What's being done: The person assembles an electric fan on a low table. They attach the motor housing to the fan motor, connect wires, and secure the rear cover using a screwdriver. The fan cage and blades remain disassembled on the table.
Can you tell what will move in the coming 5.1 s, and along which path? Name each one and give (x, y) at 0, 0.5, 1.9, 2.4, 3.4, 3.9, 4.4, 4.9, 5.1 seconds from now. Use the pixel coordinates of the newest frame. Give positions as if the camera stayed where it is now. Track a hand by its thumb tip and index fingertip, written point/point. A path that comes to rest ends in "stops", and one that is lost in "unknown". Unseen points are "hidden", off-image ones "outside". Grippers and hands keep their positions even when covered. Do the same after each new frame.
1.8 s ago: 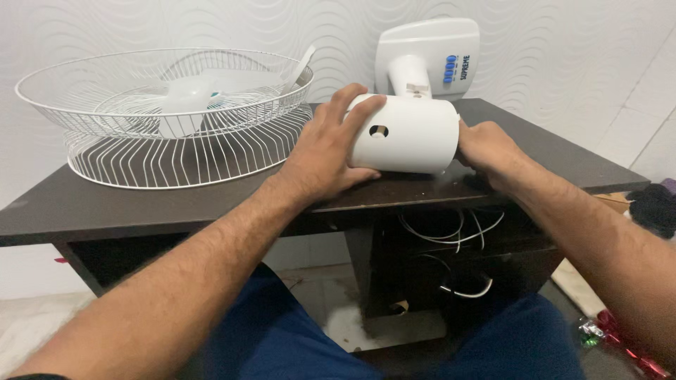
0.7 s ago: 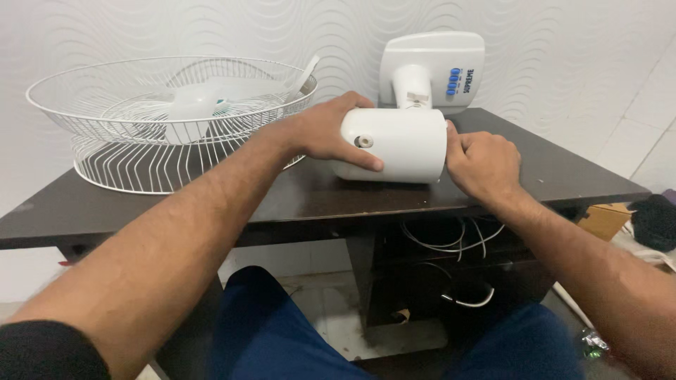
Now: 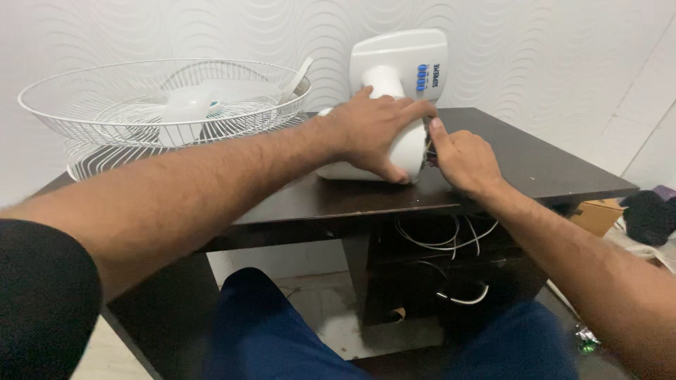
white cylindrical motor housing: (375, 148) (362, 143) (354, 141) (350, 141) (348, 140) (347, 138) (353, 135) stops
white fan stand with base and motor: (387, 82) (387, 81) (458, 80) (509, 81) (540, 99) (539, 97) (547, 95) (534, 104) (537, 103)
left hand: (401, 183)/(427, 117) (414, 187)/(436, 122) (394, 189)/(423, 129) (391, 179)/(394, 120) (385, 186)/(405, 108) (351, 166)/(332, 92) (352, 161)/(312, 112) (368, 166)/(334, 99) (368, 166)/(335, 101)
right hand: (438, 121)/(438, 162) (441, 119)/(434, 164) (431, 93)/(421, 102) (459, 92)/(449, 100) (480, 103)/(469, 109) (482, 99)/(472, 107) (488, 97)/(472, 105) (474, 112)/(471, 126) (473, 127)/(484, 149)

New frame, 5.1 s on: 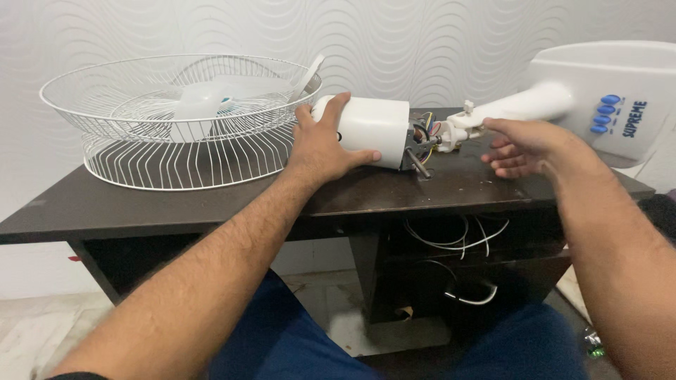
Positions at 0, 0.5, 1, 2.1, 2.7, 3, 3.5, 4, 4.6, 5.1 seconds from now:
white cylindrical motor housing: (363, 132) (363, 130) (370, 130) (370, 130) (360, 128) (363, 129) (365, 127) (363, 124) (377, 131) (373, 130)
white fan stand with base and motor: (547, 101) (547, 101) (558, 94) (568, 98) (565, 96) (559, 101) (560, 101) (567, 103) (578, 106) (573, 105)
left hand: (378, 161)/(346, 95) (368, 173)/(344, 94) (476, 90)/(484, 75) (456, 144)/(432, 117) (383, 112)/(357, 71) (371, 159)/(327, 76) (362, 161)/(331, 89) (372, 159)/(331, 87) (369, 167)/(340, 91) (372, 159)/(338, 90)
right hand: (483, 124)/(494, 146) (493, 107)/(497, 96) (487, 141)/(481, 104) (468, 136)/(472, 104) (467, 130)/(469, 93) (435, 160)/(425, 111) (423, 153)/(430, 129) (424, 153)/(433, 131) (440, 159)/(444, 135) (431, 170)/(427, 99)

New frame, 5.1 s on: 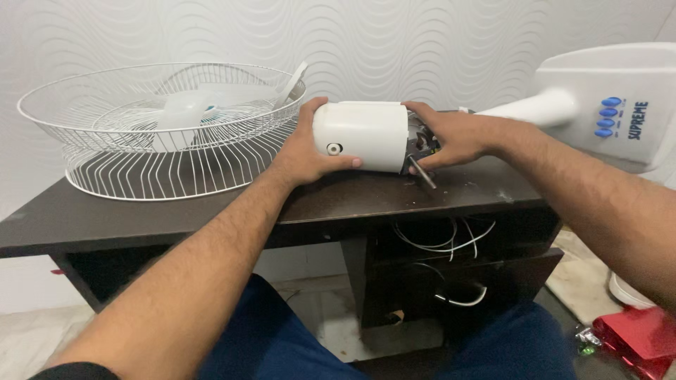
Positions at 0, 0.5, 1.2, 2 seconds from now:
white cylindrical motor housing: (359, 136) (359, 134) (360, 131) (349, 124)
white fan stand with base and motor: (551, 108) (553, 106) (556, 106) (591, 140)
left hand: (359, 164)/(324, 97) (357, 164)/(326, 95) (360, 162)/(319, 94) (339, 164)/(302, 98)
right hand: (418, 173)/(411, 104) (409, 175)/(417, 119) (407, 174)/(414, 116) (447, 154)/(467, 98)

